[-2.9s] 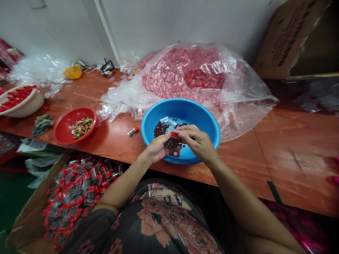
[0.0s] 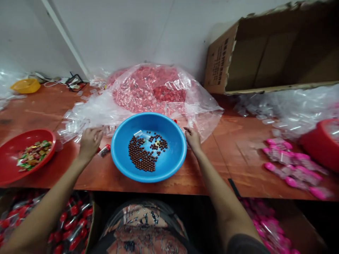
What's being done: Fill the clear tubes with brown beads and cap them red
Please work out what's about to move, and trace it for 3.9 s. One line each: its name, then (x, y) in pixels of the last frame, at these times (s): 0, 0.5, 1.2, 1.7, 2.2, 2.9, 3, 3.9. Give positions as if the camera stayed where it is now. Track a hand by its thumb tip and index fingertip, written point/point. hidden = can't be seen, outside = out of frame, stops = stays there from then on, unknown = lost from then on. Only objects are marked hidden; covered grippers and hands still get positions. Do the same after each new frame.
clear plastic tube: hidden (146, 136) (160, 147) (165, 151) (169, 144) (156, 144) (155, 147) (153, 159)
bunch of red caps: hidden hidden (193, 143) (197, 154) (199, 158) (181, 143) (179, 142) (172, 141)
left hand: (105, 133)/(107, 132) (144, 137)/(148, 135) (160, 151)/(162, 148) (168, 155)/(169, 151) (167, 151)/(170, 143) (156, 150)/(161, 141) (155, 151)/(160, 143) (154, 159)/(158, 151)

